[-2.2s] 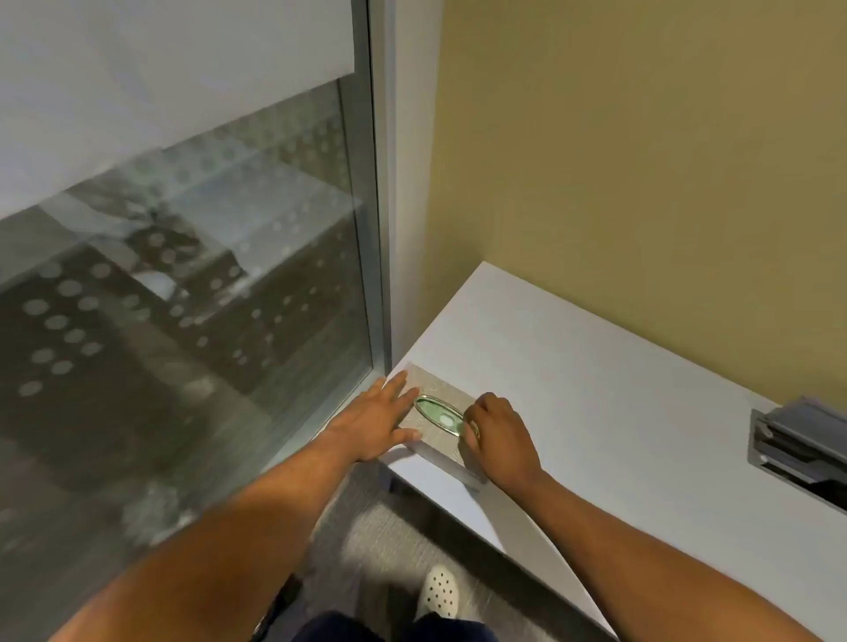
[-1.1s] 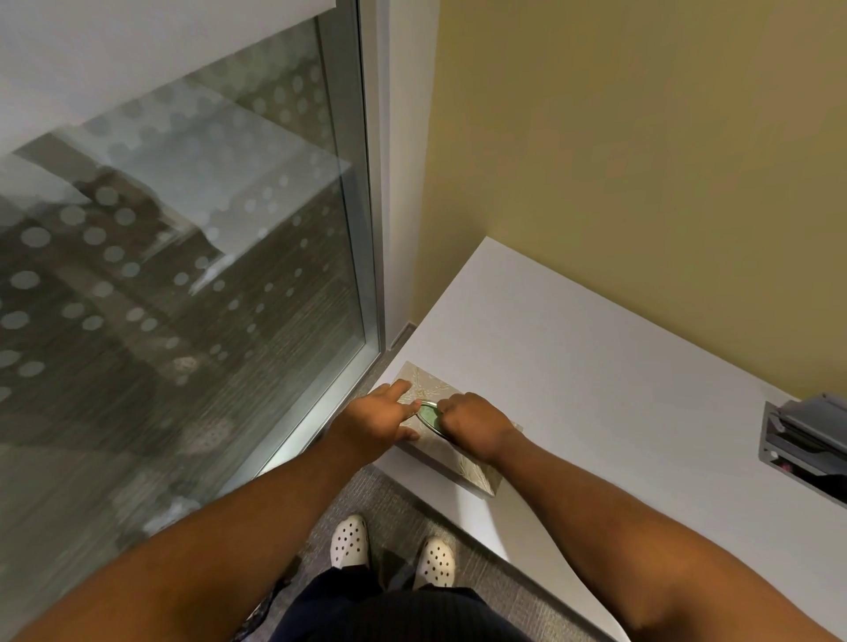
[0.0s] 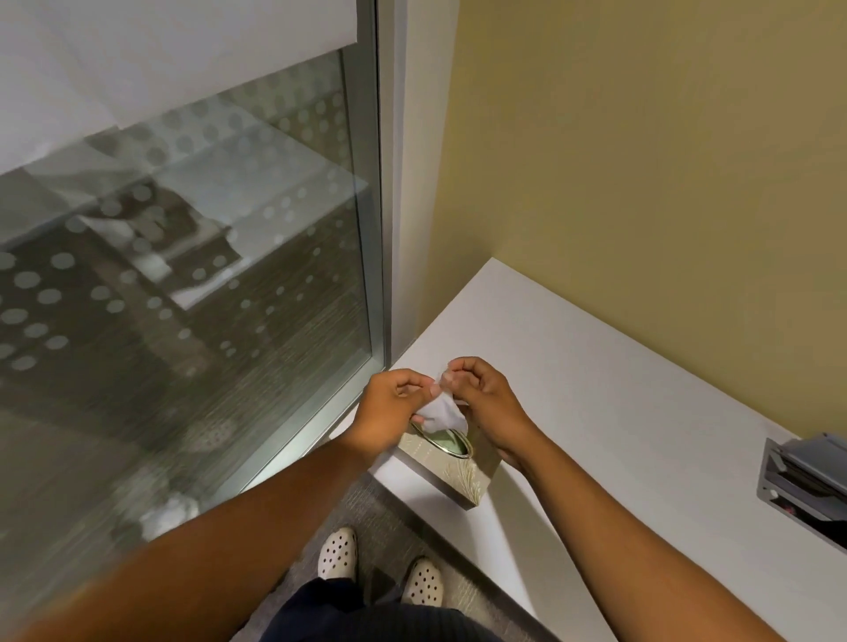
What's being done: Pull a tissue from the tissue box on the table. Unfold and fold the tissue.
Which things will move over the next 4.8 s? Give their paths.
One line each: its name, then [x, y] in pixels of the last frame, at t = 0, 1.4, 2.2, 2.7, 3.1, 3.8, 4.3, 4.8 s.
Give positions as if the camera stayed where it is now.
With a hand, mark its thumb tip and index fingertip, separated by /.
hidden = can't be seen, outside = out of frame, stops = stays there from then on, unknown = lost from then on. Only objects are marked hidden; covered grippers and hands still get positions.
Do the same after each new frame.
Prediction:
white tissue: [442, 412] outside hidden hidden hidden hidden hidden hidden
left hand: [433, 388]/[436, 387] outside unknown
right hand: [446, 377]/[445, 373] outside unknown

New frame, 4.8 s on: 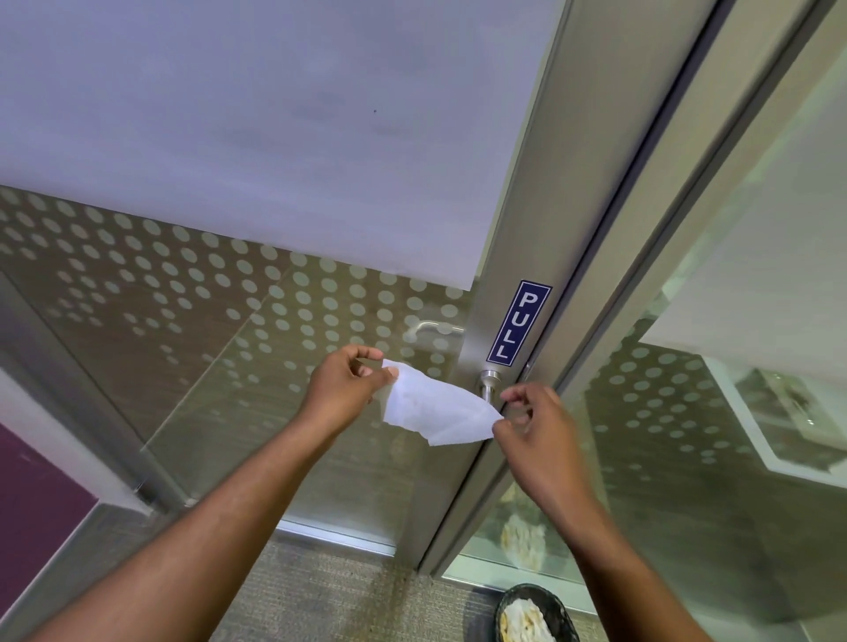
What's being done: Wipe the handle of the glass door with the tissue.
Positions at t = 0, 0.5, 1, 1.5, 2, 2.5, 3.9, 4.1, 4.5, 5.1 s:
white tissue: [438, 408] [475, 414] [415, 399] [427, 398] [475, 412] [445, 405] [418, 422] [385, 410] [391, 423] [456, 442]
left hand: [389, 365]/[382, 357] [451, 321]/[466, 266] [450, 326]/[466, 272] stops
right hand: [504, 423]/[501, 405] [397, 409]/[395, 385] [425, 415]/[421, 393] [442, 423]/[433, 399] [395, 368]/[396, 384] [458, 421]/[448, 403] [438, 423]/[434, 403] [408, 413]/[406, 395] [413, 418]/[406, 404] [480, 422]/[475, 410]

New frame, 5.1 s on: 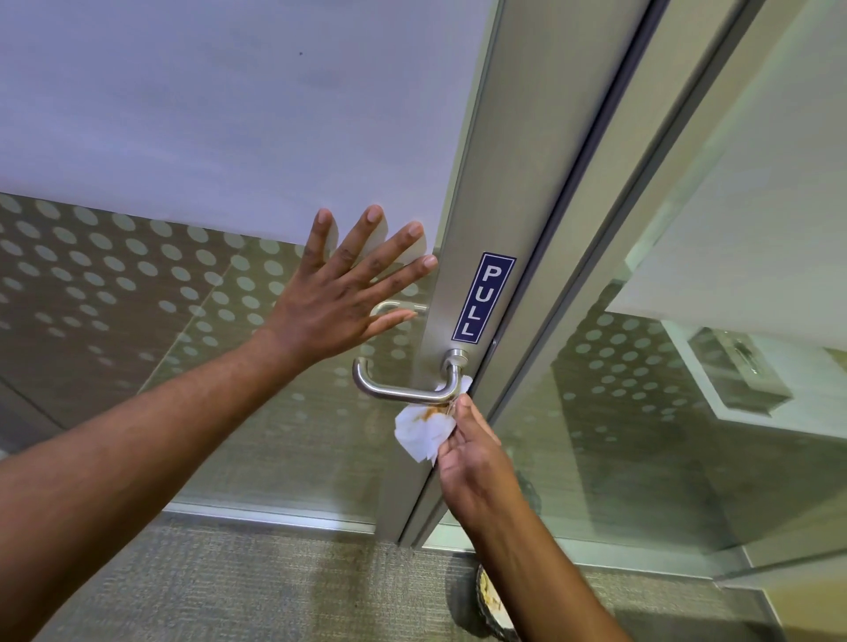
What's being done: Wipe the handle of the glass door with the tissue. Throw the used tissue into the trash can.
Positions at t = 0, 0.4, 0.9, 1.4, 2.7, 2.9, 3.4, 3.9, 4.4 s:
white tissue: [426, 426] [449, 368] [402, 415] [355, 397] [555, 446] [608, 435] [712, 455] [737, 496] [652, 542]
left hand: [410, 306]/[424, 248] [411, 306]/[423, 248] [412, 306]/[425, 247] [410, 306]/[424, 248] [534, 436]/[540, 428] [573, 436]/[613, 424] [694, 457]/[715, 446] [716, 493]/[730, 490] [634, 542]/[644, 537]
right hand: [450, 403]/[445, 391] [452, 373]/[443, 385] [428, 410]/[423, 388] [369, 395]/[365, 374] [591, 440]/[584, 418] [631, 447]/[626, 434] [747, 470]/[749, 440] [759, 498]/[741, 489] [658, 554]/[654, 543]

